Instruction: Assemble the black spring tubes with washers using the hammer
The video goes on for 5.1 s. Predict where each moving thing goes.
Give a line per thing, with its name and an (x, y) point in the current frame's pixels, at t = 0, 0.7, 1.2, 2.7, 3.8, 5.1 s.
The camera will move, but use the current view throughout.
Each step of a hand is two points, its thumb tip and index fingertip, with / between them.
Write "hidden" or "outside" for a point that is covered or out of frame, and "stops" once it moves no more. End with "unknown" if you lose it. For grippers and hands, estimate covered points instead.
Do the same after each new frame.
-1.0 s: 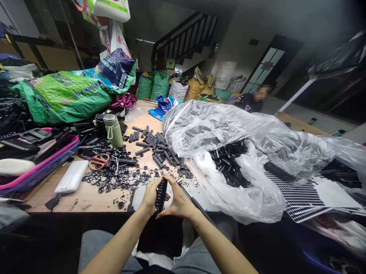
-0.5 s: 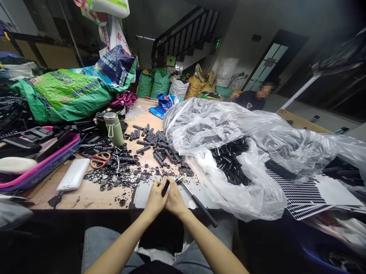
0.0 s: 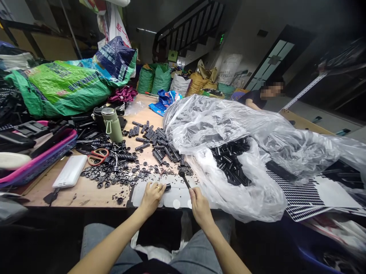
black-handled hammer: (188, 185) (167, 192) (185, 196) (173, 184) (173, 184) (181, 193)
ribbed black spring stack: hidden hidden hidden (160, 185) (158, 200) (163, 190)
smooth black tube: hidden hidden hidden (173, 197) (162, 199) (167, 188)
left hand: (158, 192)/(167, 185) (167, 195)/(171, 188) (161, 155)/(157, 152) (157, 191)/(158, 181) (162, 179)/(164, 187) (162, 194)/(166, 185)
right hand: (191, 193)/(189, 198) (170, 196)/(170, 203) (192, 183)/(192, 184) (168, 214)/(177, 180) (157, 225)/(163, 181) (184, 196)/(184, 203)

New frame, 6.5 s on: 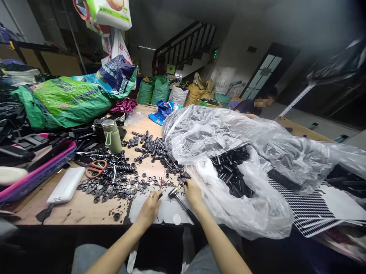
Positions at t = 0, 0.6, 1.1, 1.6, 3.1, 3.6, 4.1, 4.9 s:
ribbed black spring stack: (158, 196) (158, 202) (148, 195) (145, 195) (150, 197) (151, 195) (159, 197) (159, 196)
left hand: (160, 197)/(163, 190) (163, 201)/(166, 193) (155, 192)/(156, 188) (149, 192)/(150, 187) (154, 197)/(154, 185) (155, 195)/(155, 188) (163, 197)/(165, 188) (164, 196)/(164, 185)
right hand: (185, 185)/(183, 182) (166, 197)/(164, 193) (168, 176)/(167, 174) (164, 183)/(162, 181) (159, 199)/(152, 191) (181, 183)/(180, 181) (172, 184)/(172, 183) (192, 182)/(191, 178)

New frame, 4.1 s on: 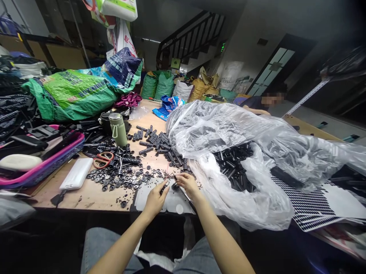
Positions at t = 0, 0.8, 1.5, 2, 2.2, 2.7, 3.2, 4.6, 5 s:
black-handled hammer: (186, 197) (186, 197) (186, 197) (186, 197) (186, 197) (186, 197) (187, 194) (196, 207) (196, 207)
ribbed black spring stack: (164, 188) (164, 187) (173, 196) (158, 195) (160, 195) (160, 196) (162, 193) hidden hidden
smooth black tube: hidden hidden (187, 195) (167, 193) (165, 195) (163, 195) (166, 191) hidden hidden
ribbed black spring stack: hidden hidden hidden hidden hidden hidden hidden (135, 161) (156, 177)
left hand: (168, 188)/(170, 181) (168, 187)/(168, 178) (180, 201)/(180, 194) (162, 181)/(165, 177) (163, 181)/(167, 180) (164, 185)/(167, 181) (156, 197)/(166, 190) (137, 163)/(142, 158) (159, 178)/(160, 171)
right hand: (176, 177)/(176, 177) (196, 176)/(195, 172) (198, 191)/(194, 191) (163, 214)/(169, 174) (160, 217)/(166, 177) (159, 211)/(165, 179) (191, 197)/(192, 202) (187, 175)/(186, 174) (211, 158)/(210, 157)

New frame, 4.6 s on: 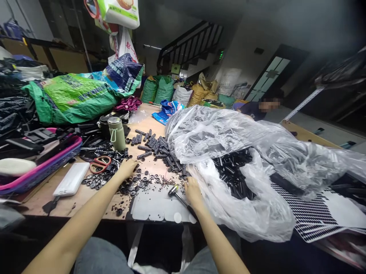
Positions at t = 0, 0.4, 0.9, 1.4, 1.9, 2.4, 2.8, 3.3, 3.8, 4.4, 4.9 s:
black-handled hammer: (183, 202) (183, 202) (183, 202) (183, 202) (183, 202) (183, 202) (183, 202) (183, 202) (186, 205) (156, 212) (177, 196)
ribbed black spring stack: (134, 165) (154, 183) (155, 201) (156, 197) (154, 197) (154, 192) (156, 201) (156, 208) (159, 200) (160, 210) (161, 220)
smooth black tube: hidden hidden (224, 168) (166, 199) (168, 202) (171, 205) (162, 205) (160, 206) (164, 197) (162, 208) (161, 218)
left hand: (136, 168)/(141, 163) (158, 184)/(159, 176) (164, 186)/(165, 185) (168, 193)/(164, 195) (151, 203)/(152, 197) (153, 180)/(156, 177) (159, 185)/(163, 185) (161, 188)/(165, 193) (154, 204)/(163, 197) (164, 213)/(167, 197) (160, 186)/(162, 182)
right hand: (186, 182)/(185, 181) (211, 165)/(210, 164) (222, 172)/(221, 171) (164, 215)/(167, 182) (163, 219)/(172, 186) (165, 225)/(177, 188) (158, 230)/(166, 184) (156, 224)/(162, 187) (188, 205)/(190, 207) (161, 215)/(161, 218) (182, 200)/(184, 207)

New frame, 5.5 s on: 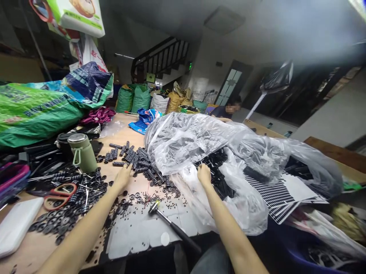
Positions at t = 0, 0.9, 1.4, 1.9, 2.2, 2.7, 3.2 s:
black-handled hammer: (173, 226) (173, 226) (173, 226) (173, 226) (173, 226) (163, 216) (125, 247)
ribbed black spring stack: (129, 164) (145, 226) (136, 235) (138, 241) (139, 226) (138, 223) (125, 235)
smooth black tube: hidden (158, 216) (148, 237) (143, 239) (143, 220) (142, 219) (125, 231)
left hand: (129, 171)/(133, 165) (162, 215)/(156, 218) (142, 210)/(148, 204) (144, 211)/(149, 220) (146, 224)/(145, 213) (132, 229)/(141, 218) (149, 238)/(148, 217)
right hand: (199, 168)/(199, 168) (156, 241)/(157, 194) outside/(151, 209) outside/(144, 215) (138, 248)/(143, 212) (170, 217)/(171, 221) (142, 238)/(142, 238)

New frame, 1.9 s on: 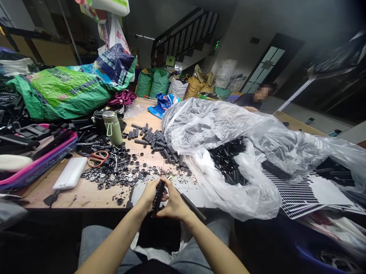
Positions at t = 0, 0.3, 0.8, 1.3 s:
black-handled hammer: (190, 203) (190, 203) (180, 181) (154, 191)
ribbed black spring stack: (157, 197) (157, 188) (155, 188) (145, 194)
smooth black tube: (161, 196) (160, 185) (159, 185) (145, 191)
left hand: (162, 177)/(165, 185) (162, 188)/(162, 181) (151, 190)/(158, 184) (163, 200)/(164, 185)
right hand: (156, 218)/(162, 179) (155, 203)/(160, 179) (183, 187)/(183, 192) (159, 196)/(159, 197)

